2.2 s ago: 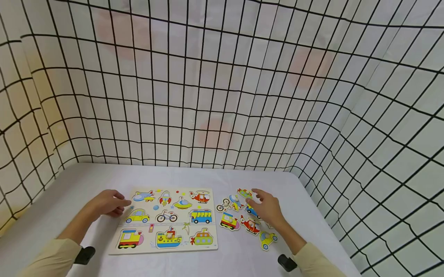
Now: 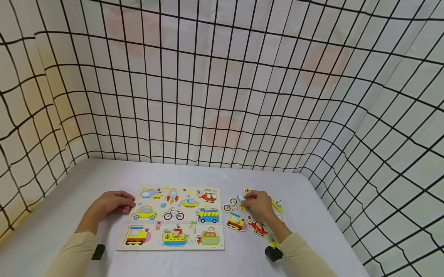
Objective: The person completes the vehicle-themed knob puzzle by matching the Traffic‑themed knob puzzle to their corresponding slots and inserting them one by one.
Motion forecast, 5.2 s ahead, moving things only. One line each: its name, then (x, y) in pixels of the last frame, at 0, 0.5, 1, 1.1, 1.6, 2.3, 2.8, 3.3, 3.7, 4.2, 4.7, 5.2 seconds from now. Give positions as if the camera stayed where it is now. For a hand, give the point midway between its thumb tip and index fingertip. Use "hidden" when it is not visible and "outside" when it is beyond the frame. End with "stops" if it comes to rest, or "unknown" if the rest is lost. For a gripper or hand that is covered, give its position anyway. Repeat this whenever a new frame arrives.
blue and white airplane puzzle piece: (242, 202) (242, 202) (242, 198) (242, 197) (224, 192) (182, 195) (164, 200) (158, 198) (155, 196) (149, 195) stops
right hand: (247, 200) (246, 199) (247, 196) (247, 194) (228, 189) (187, 192) (170, 196) (164, 195) (161, 193) (155, 192) stops

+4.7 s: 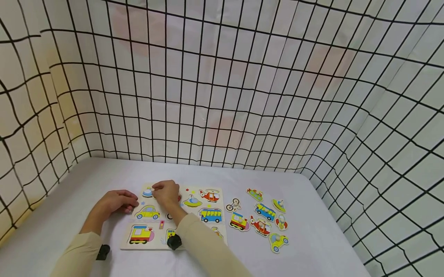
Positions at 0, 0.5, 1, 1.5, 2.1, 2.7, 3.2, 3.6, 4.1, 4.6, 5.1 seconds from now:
right hand: (157, 189) (157, 189) (158, 190) (163, 183) (187, 172) (224, 172) (257, 176) (275, 185) (285, 208) (285, 218) (284, 220)

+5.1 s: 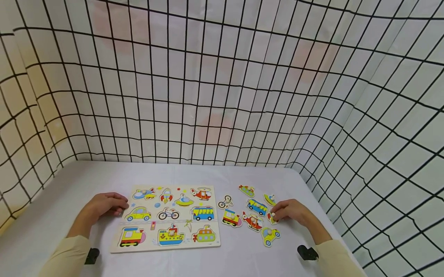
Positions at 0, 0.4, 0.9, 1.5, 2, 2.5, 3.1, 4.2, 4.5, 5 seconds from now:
red-finned rocket puzzle piece: (273, 216) (272, 216) (273, 210) (255, 199) (230, 193) (210, 193) (188, 195) (165, 197) stops
right hand: (275, 214) (275, 214) (275, 208) (257, 195) (232, 190) (212, 190) (189, 193) (171, 195) stops

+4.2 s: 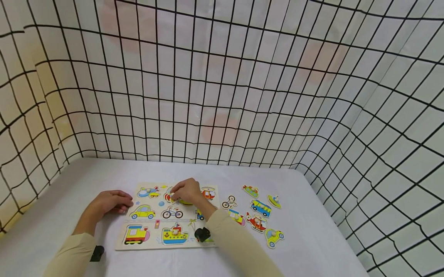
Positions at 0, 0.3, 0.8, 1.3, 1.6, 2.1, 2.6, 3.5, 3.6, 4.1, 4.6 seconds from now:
right hand: (175, 194) (174, 194) (173, 193) (173, 194) (173, 194) (180, 192) (196, 187) (232, 185) (237, 186) (260, 187) (276, 192)

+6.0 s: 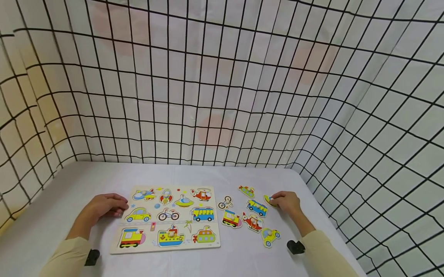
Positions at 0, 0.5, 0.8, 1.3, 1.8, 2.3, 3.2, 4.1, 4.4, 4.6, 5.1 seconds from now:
yellow flying saucer puzzle piece: (269, 200) (268, 198) (262, 194) (243, 194) (225, 195) (201, 200) (183, 202) stops
right hand: (274, 199) (272, 196) (267, 192) (248, 192) (228, 192) (205, 198) (188, 200) (187, 200) (187, 200) (190, 199) (207, 196)

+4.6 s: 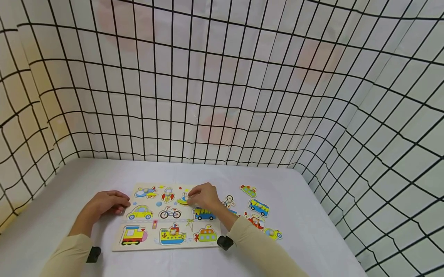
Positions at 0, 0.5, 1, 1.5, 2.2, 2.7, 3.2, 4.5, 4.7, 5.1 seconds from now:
red helicopter puzzle piece: (255, 222) (255, 222) (255, 222) (255, 222) (255, 222) (255, 222) (254, 222) (254, 220) (252, 219) (245, 208)
right hand: (192, 198) (209, 195) (227, 197) (244, 199) (254, 211) (256, 217) (256, 219) (256, 218) (254, 215) (247, 206)

